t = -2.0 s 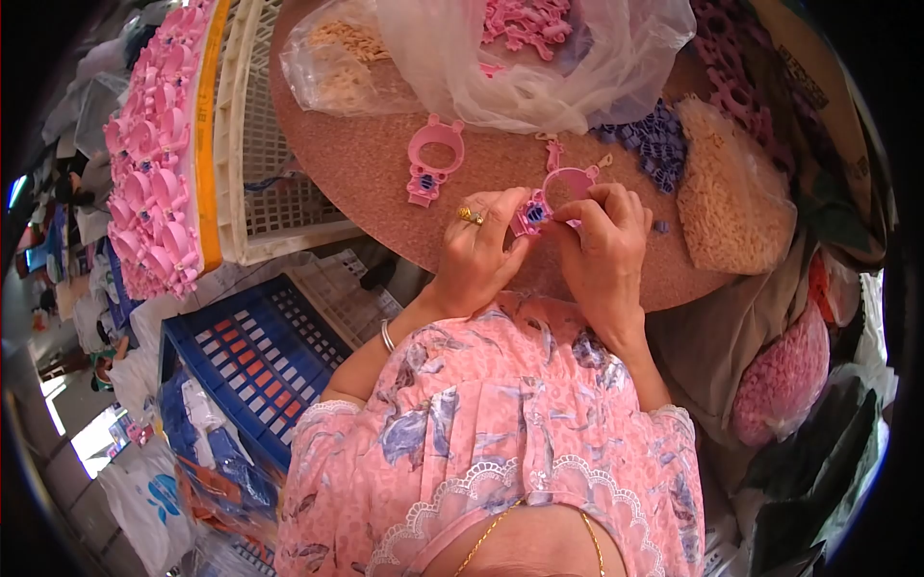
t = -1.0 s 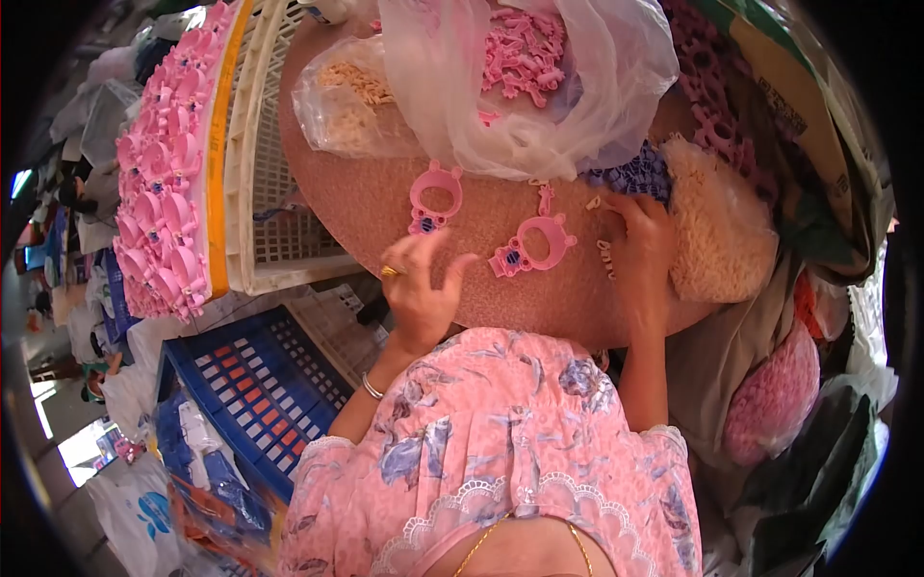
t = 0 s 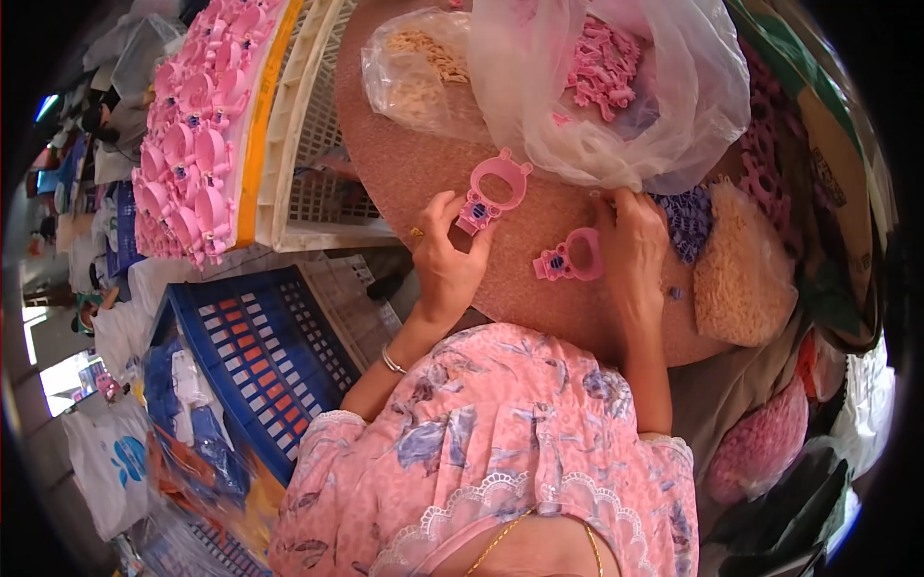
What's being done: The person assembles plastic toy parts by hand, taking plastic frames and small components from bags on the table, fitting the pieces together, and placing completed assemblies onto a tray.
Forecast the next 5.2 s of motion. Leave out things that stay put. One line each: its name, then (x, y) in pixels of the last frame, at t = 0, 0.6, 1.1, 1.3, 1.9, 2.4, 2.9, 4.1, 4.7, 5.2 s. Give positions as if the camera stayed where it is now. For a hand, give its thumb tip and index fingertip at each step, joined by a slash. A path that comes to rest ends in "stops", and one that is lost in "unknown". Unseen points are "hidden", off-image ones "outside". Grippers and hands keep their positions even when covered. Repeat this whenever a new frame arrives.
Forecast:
pink bear-shaped toy frame: (492, 192) (499, 193) (528, 206) (538, 221) (560, 229) (562, 232) (558, 231) (477, 186) stops
small beige plastic part: (595, 192) (571, 197) (554, 222) (546, 240) (535, 235) (542, 244) hidden hidden hidden hidden
left hand: (491, 226)/(452, 191) (502, 228)/(458, 197) (516, 246)/(483, 207) (520, 264)/(490, 235) (541, 277)/(521, 239) (541, 277)/(525, 237) (535, 279)/(532, 246) (558, 285)/(562, 239) (548, 274)/(543, 224) (549, 275)/(549, 228)
right hand: (602, 203)/(609, 199) (591, 209)/(583, 199) (568, 240)/(563, 219) (558, 260)/(558, 240) (542, 262)/(544, 240) (555, 263)/(554, 251) (550, 265)/(545, 250) (655, 241)/(648, 226) (756, 284)/(760, 272) (751, 244)/(757, 235)

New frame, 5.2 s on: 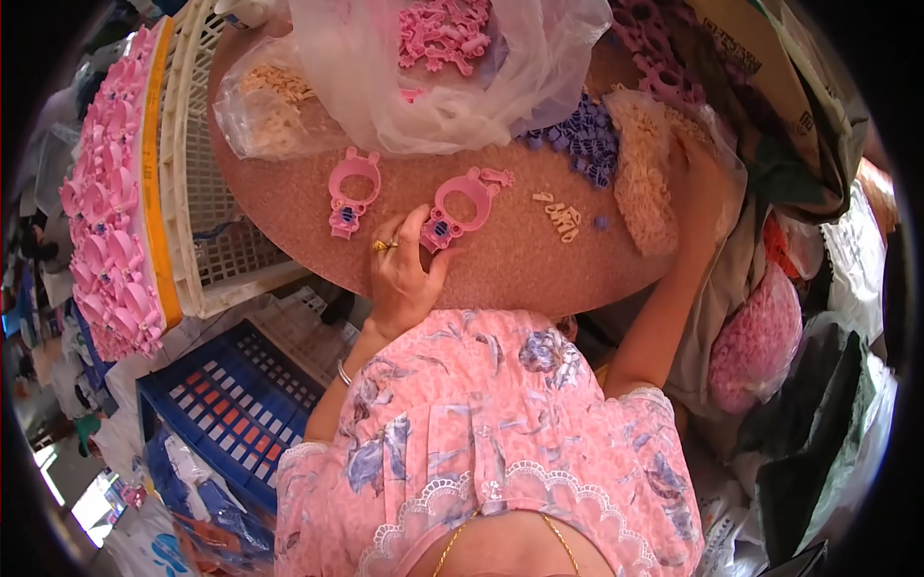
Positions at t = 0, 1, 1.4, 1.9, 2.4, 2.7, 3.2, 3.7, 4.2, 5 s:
pink bear-shaped toy frame: (458, 209) (453, 210) (450, 208) (459, 209) (452, 209) (452, 211) (450, 209) (455, 217) (452, 244) (424, 198)
small beige plastic part: (543, 196) (543, 196) (524, 183) (479, 212) (458, 227) hidden hidden hidden hidden hidden
left hand: (453, 250)/(427, 205) (444, 244)/(418, 205) (448, 245)/(413, 203) (455, 248)/(422, 200) (446, 250)/(417, 206) (443, 249)/(417, 210) (449, 252)/(416, 209) (456, 255)/(428, 214) (460, 271)/(430, 223) (435, 239)/(390, 204)
right hand: (667, 144)/(672, 132) (566, 215)/(563, 204) (535, 195)/(531, 183) (494, 220)/(490, 205) (479, 232)/(470, 223) (475, 237)/(460, 221) (473, 236)/(464, 225) (468, 234)/(455, 222) (469, 243)/(455, 231) (551, 193)/(540, 177)

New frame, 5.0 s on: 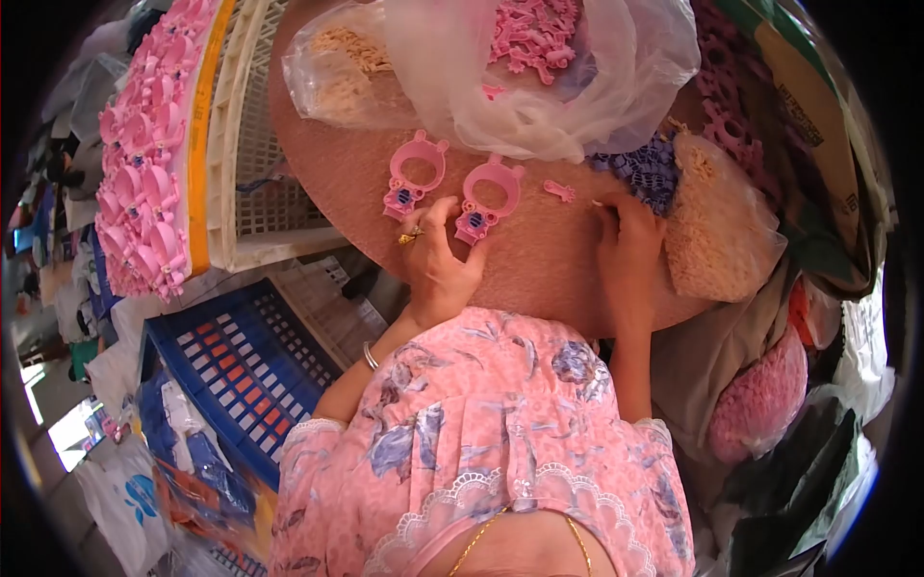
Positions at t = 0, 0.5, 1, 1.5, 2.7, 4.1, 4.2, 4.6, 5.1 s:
pink bear-shaped toy frame: (488, 198) (490, 205) (494, 204) (503, 209) (509, 210) (507, 216) (507, 222) stops
small beige plastic part: (598, 203) (590, 212) (565, 222) (523, 229) (505, 232) hidden hidden hidden hidden
left hand: (488, 239)/(454, 196) (490, 249)/(460, 200) (483, 244)/(463, 201) (492, 252)/(470, 211) (490, 253)/(470, 233) (482, 255)/(463, 223) (487, 258)/(464, 221) (444, 231)/(396, 199) (431, 205)/(386, 176)
right hand: (608, 218)/(601, 200) (596, 221)/(597, 205) (569, 226)/(569, 217) (540, 236)/(533, 221) (505, 244)/(519, 224) (481, 284)/(473, 215) (480, 288)/(482, 210) (610, 146)/(603, 126) (651, 227)/(653, 219)

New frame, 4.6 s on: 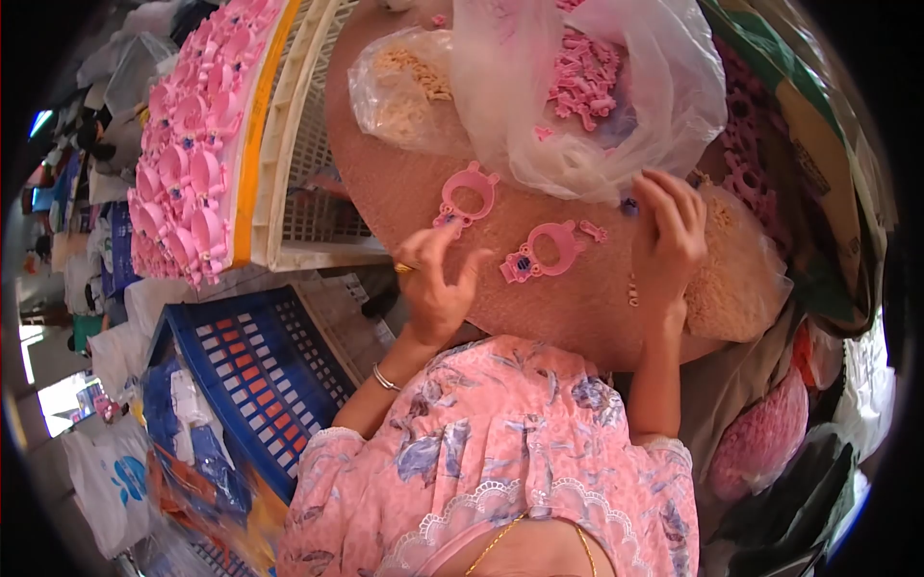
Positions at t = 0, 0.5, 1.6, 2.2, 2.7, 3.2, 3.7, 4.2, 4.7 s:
pink bear-shaped toy frame: (465, 201) (469, 207) (516, 230) (477, 215) (472, 210) (485, 218) (511, 225) (515, 229) (505, 228)
small beige plastic part: hidden hidden hidden (557, 212) (571, 211) (583, 211) (565, 223) (544, 236) (521, 252)
left hand: (489, 258)/(451, 223) (477, 233)/(440, 200) (510, 264)/(484, 228) (483, 245)/(436, 218) (479, 239)/(435, 216) (485, 247)/(447, 220) (509, 259)/(480, 219) (512, 265)/(482, 223) (505, 260)/(473, 226)
right hand: (646, 195)/(642, 176) (672, 269)/(674, 262) (527, 270)/(519, 251) (577, 238)/(570, 219) (581, 227)/(573, 210) (591, 225)/(587, 218) (531, 259)/(524, 245) (532, 265)/(523, 243) (530, 260)/(529, 253)

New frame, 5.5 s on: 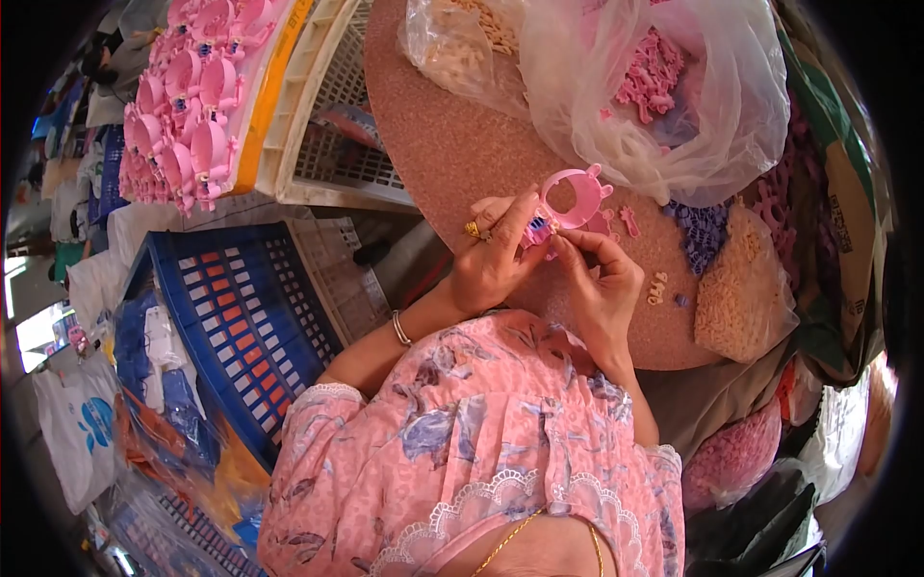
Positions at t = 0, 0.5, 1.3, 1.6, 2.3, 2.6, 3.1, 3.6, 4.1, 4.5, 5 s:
pink bear-shaped toy frame: (564, 205) (575, 209) (537, 186) (528, 185) (533, 185) (542, 186) (557, 189) (566, 197) (566, 199) (528, 172) (526, 171)
small pink plastic part: (628, 221) (628, 221) (628, 221) (628, 221) (662, 237) (666, 251) (571, 240) (563, 238) (571, 230) (542, 199) (541, 195)
left hand: (549, 235)/(533, 192) (551, 238)/(546, 206) (522, 217)/(521, 175) (517, 218)/(516, 170) (484, 173)/(522, 183) (517, 195)/(535, 186) (526, 202)/(543, 184) (533, 208)/(548, 186) (539, 211)/(547, 186) (506, 189)/(512, 167) (496, 182)/(510, 170)
right hand: (557, 239)/(564, 242) (564, 229)/(565, 250) (667, 230)/(673, 231) (718, 222)/(721, 213) (651, 247)/(658, 255) (663, 256)/(665, 264) (571, 254)/(578, 239) (565, 250)/(572, 235) (569, 241)/(610, 208) (653, 104)/(648, 94) (654, 107)/(655, 88)

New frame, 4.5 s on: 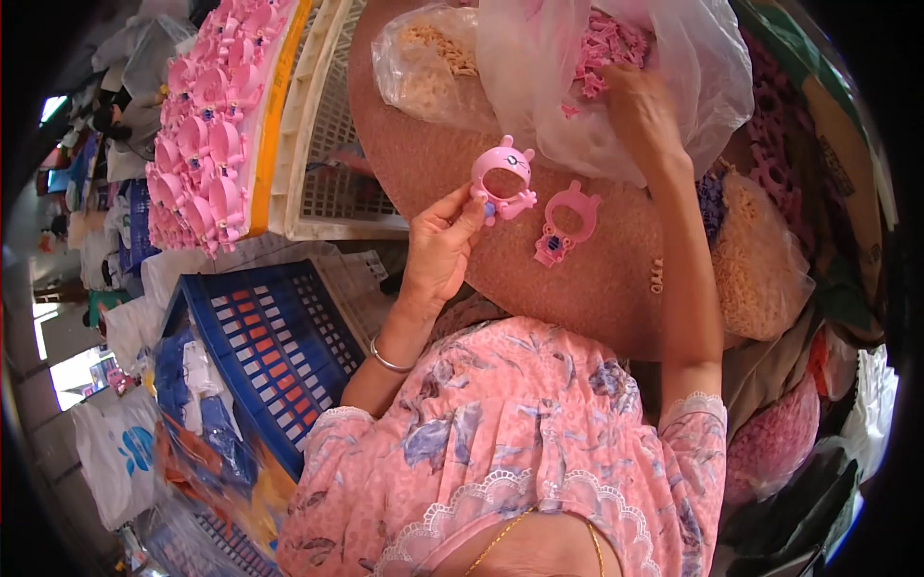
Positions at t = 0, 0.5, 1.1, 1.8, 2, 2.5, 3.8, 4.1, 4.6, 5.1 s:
pink bear-shaped toy frame: (500, 182) (499, 181) (514, 177) (515, 184) (522, 185) (527, 191) (520, 200) (523, 198) (414, 156) (104, 228)
left hand: (479, 202)/(486, 180) (472, 196)/(486, 183) (489, 198)/(501, 177) (496, 199)/(509, 182) (501, 199)/(513, 182) (509, 210)/(513, 190) (505, 217)/(526, 208) (506, 225)/(517, 210) (389, 206)/(406, 175) (104, 246)/(105, 234)
right hand: (614, 90)/(608, 82) (599, 92)/(596, 73) (536, 217)/(513, 210) (541, 226)/(531, 198) (537, 219)/(537, 198) (533, 227)/(538, 206) (520, 204)/(502, 171) (522, 171)/(512, 118) (510, 209)/(507, 125) (652, 194)/(659, 170)

